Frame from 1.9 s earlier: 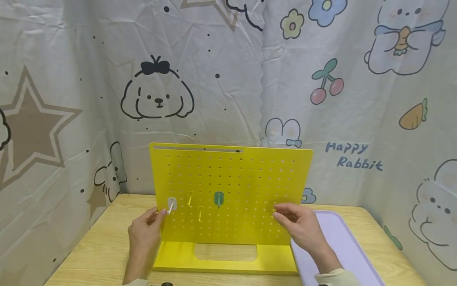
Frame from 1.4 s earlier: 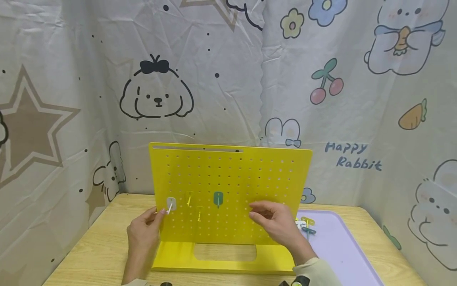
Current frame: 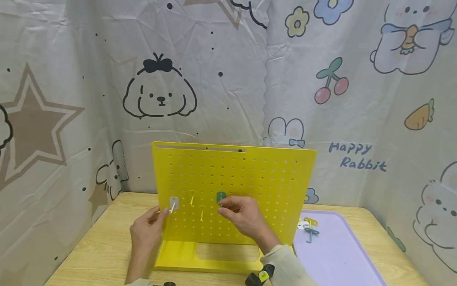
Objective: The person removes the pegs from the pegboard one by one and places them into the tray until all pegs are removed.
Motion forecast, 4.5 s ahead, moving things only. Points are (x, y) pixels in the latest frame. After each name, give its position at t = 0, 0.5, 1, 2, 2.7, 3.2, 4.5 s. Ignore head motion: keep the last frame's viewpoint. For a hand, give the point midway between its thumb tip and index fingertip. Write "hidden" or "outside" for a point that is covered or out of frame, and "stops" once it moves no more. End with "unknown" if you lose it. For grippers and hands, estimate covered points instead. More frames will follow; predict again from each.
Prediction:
green peg hook: (221, 197) (222, 197) (235, 202) (298, 213) (315, 213) (311, 213) (305, 222)
right hand: (218, 206) (219, 205) (231, 211) (295, 222) (311, 220) (308, 217) (304, 218)

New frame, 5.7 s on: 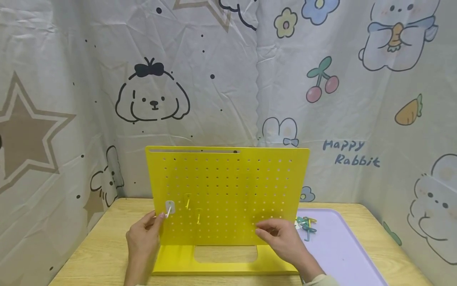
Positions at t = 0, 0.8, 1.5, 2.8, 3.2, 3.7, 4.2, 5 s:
yellow peg hook: (199, 217) (199, 217) (199, 216) (221, 215) (245, 214) (275, 216) (302, 215) (308, 215)
right hand: (253, 226) (215, 226) (197, 224) (218, 225) (243, 224) (273, 227) (300, 226) (306, 220)

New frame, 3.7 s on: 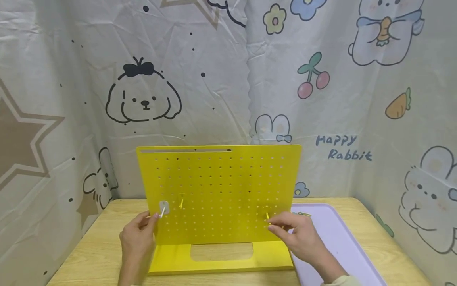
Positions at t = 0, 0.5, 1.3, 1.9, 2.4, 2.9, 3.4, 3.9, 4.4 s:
yellow peg hook: (267, 213) (294, 211) (301, 211) (300, 214) (299, 222) stops
right hand: (266, 223) (293, 222) (300, 216) (300, 219) (299, 217) (292, 210) (275, 211) (250, 211) (223, 209)

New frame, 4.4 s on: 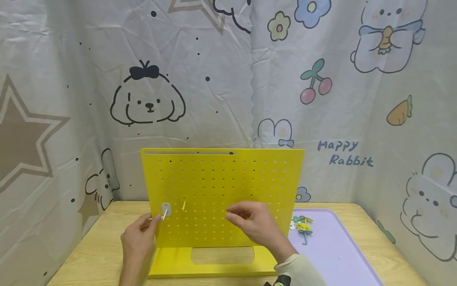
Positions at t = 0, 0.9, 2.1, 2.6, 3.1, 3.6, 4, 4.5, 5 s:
yellow peg hook: (184, 203) (184, 203) (188, 202) (208, 210) (245, 219) (276, 220) (296, 218) (305, 216) (303, 215)
right hand: (226, 211) (185, 208) (184, 210) (206, 222) (243, 230) (275, 230) (295, 228) (302, 222) (300, 219)

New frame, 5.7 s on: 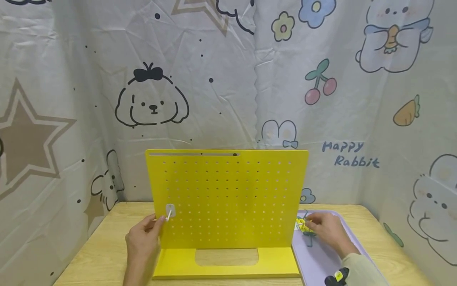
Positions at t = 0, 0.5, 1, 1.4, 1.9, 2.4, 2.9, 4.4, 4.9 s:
right hand: (303, 220) (299, 213) (282, 216) (262, 221) (236, 220) (204, 222) (178, 225) (166, 218) (174, 219)

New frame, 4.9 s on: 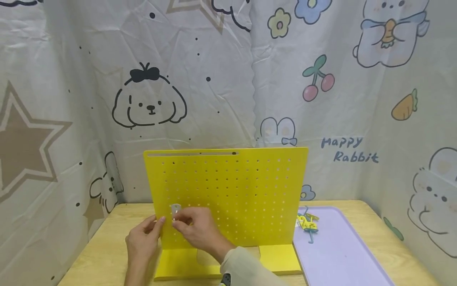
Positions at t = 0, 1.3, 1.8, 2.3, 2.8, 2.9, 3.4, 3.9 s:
white peg hook: (176, 210) (254, 215) (282, 216) (304, 214) (310, 213) (310, 212) (309, 212) (308, 216)
right hand: (174, 219) (251, 224) (280, 223) (302, 220) (307, 216) stops

